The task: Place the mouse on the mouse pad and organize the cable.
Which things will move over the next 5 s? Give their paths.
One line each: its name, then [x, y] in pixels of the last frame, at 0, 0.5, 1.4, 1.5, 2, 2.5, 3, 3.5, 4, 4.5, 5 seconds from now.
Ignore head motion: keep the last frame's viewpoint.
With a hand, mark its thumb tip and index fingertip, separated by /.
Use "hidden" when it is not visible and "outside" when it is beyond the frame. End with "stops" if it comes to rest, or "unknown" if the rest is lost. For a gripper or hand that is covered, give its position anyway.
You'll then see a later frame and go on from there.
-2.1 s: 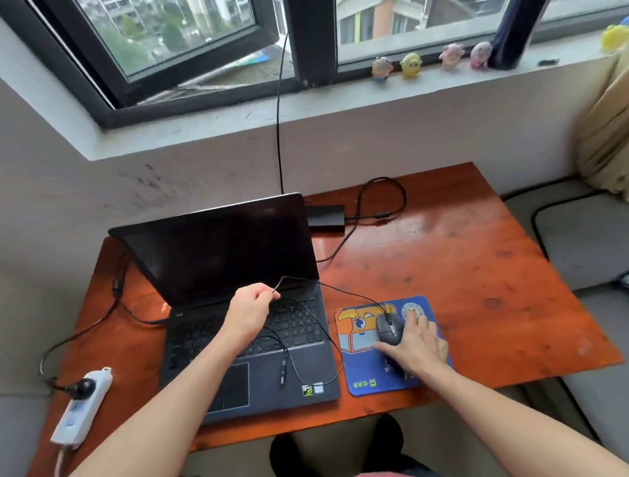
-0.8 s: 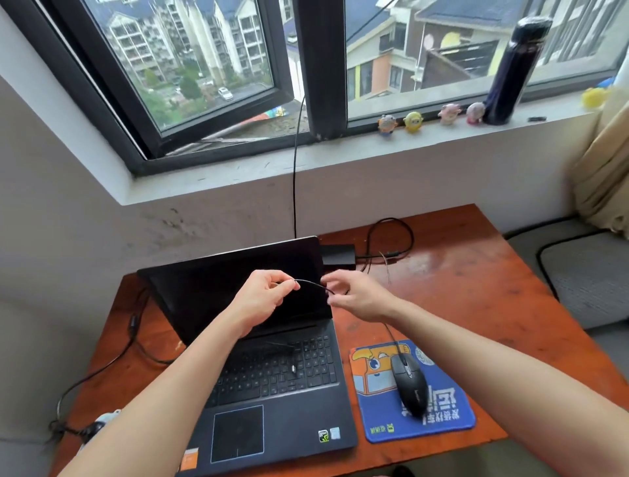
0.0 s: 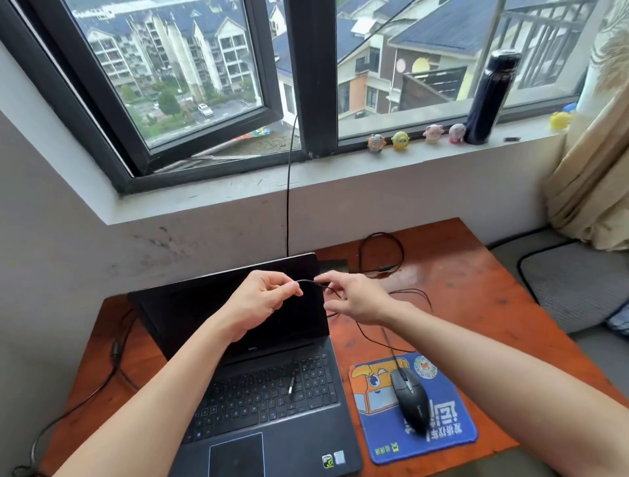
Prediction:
thin black USB mouse cable: [313, 282] [330, 219] [287, 218] [292, 205] [331, 239] [343, 214] [363, 279] [361, 288] [359, 292] stops
left hand: [298, 283]/[301, 297] [273, 261]/[279, 269] [259, 259]/[261, 257] [272, 242]/[273, 238] [321, 214]/[324, 206] [313, 228]/[303, 220] [321, 310]/[325, 304] [324, 370]/[315, 358] stops
right hand: [327, 303]/[315, 280] [366, 201]/[368, 216] [332, 242]/[323, 241] [346, 255]/[336, 260] [337, 316]/[338, 316] [383, 313]/[383, 311] [355, 322]/[362, 328] [350, 342]/[347, 336] [343, 357]/[342, 352] [346, 358]/[341, 345] [348, 354]/[346, 350]

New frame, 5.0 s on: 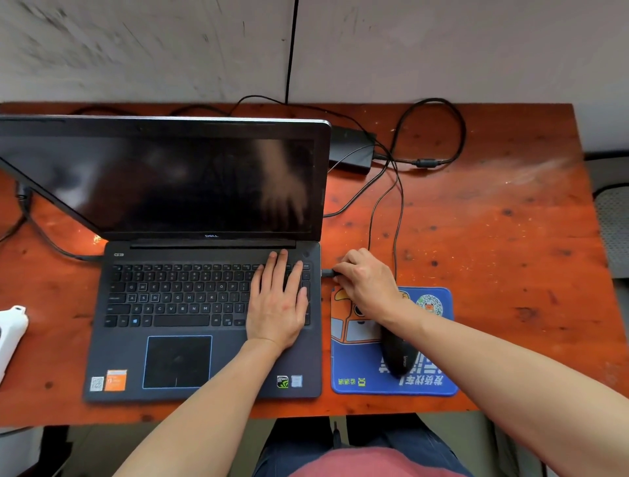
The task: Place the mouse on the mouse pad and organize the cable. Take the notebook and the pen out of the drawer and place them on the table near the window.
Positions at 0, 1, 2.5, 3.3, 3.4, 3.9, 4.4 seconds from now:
thin black USB mouse cable: [376, 204] [399, 249] hidden hidden hidden hidden hidden
left hand: [300, 288]/[294, 265] [160, 392]/[157, 372] unknown
right hand: [337, 275]/[336, 267] [231, 322]/[229, 312] unknown

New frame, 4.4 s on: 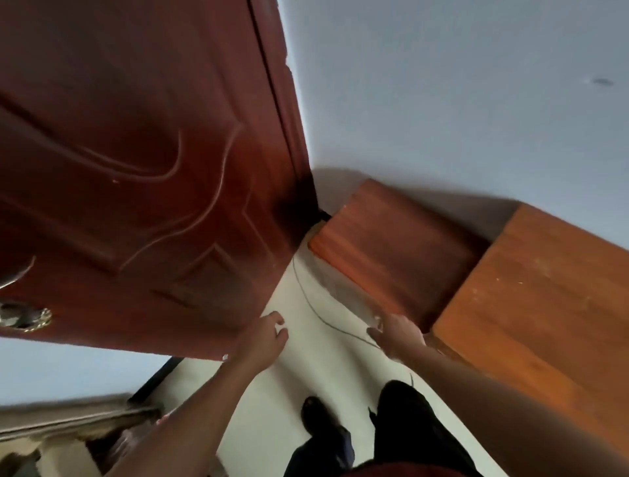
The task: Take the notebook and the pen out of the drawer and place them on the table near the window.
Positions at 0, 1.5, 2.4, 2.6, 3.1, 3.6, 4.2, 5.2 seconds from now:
wooden drawer with red-brown front: [349, 285] [347, 316] [339, 322] [339, 322] [339, 322] [339, 322] [339, 322] [350, 315]
gray ring-bound notebook: hidden [341, 293] [340, 296] [338, 296] [336, 313] [304, 330] [287, 337] [281, 331]
black and silver pen: hidden [362, 297] [362, 297] [362, 297] [362, 297] [362, 297] [377, 316] [361, 321]
left hand: [285, 328]/[284, 322] [310, 281]/[306, 281] [306, 294]/[307, 281] [307, 298]/[311, 288] [318, 276]/[320, 273] [313, 286]/[303, 298] [294, 293]/[283, 307] [287, 281]/[277, 297]
right hand: [367, 328]/[371, 315] [375, 366]/[387, 361] [361, 313]/[371, 320] [372, 307]/[365, 319] [383, 328]/[370, 347] [366, 322]/[354, 331] [385, 337]/[387, 340] [356, 339]/[352, 339]

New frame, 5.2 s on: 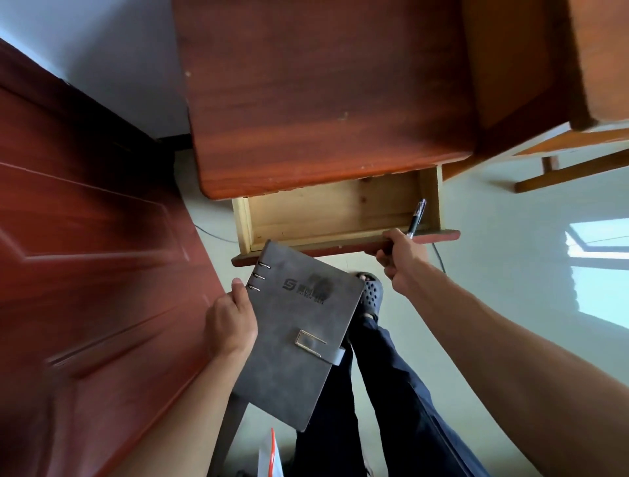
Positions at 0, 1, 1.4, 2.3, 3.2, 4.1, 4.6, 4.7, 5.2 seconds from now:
wooden drawer with red-brown front: [342, 221] [338, 192] [338, 190] [334, 193] [334, 193] hidden hidden hidden hidden
gray ring-bound notebook: [297, 332] [288, 321] [295, 325] [295, 322] outside hidden hidden hidden hidden
black and silver pen: [416, 220] [415, 175] [407, 185] [432, 208] outside hidden hidden hidden hidden
left hand: [233, 278]/[242, 306] [218, 263]/[227, 292] [226, 263]/[233, 286] [224, 257]/[231, 288] outside unknown
right hand: [385, 240]/[382, 246] [391, 209]/[372, 198] [406, 188]/[391, 200] [406, 189]/[398, 202] outside unknown

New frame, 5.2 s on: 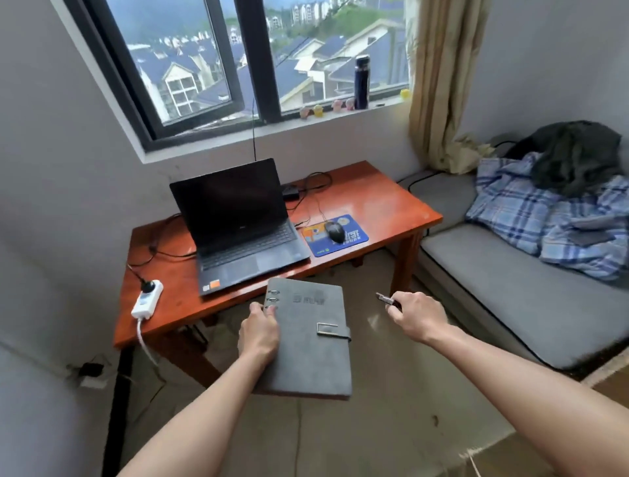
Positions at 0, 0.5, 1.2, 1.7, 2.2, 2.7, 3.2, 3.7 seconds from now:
gray ring-bound notebook: [306, 336] [350, 244] [358, 209] [371, 207] stops
black and silver pen: [388, 300] [407, 231] [398, 191] [394, 196] [394, 201] stops
left hand: [269, 306]/[266, 313] [327, 220]/[323, 229] [335, 198]/[333, 205] [349, 202]/[348, 209] [366, 210]/[351, 205] stops
right hand: [389, 305]/[393, 308] [409, 231]/[411, 235] [399, 190]/[402, 194] [393, 196]/[397, 197] [391, 198]/[388, 198] [386, 193]/[387, 193] [389, 198]/[390, 197] [395, 202]/[393, 201]

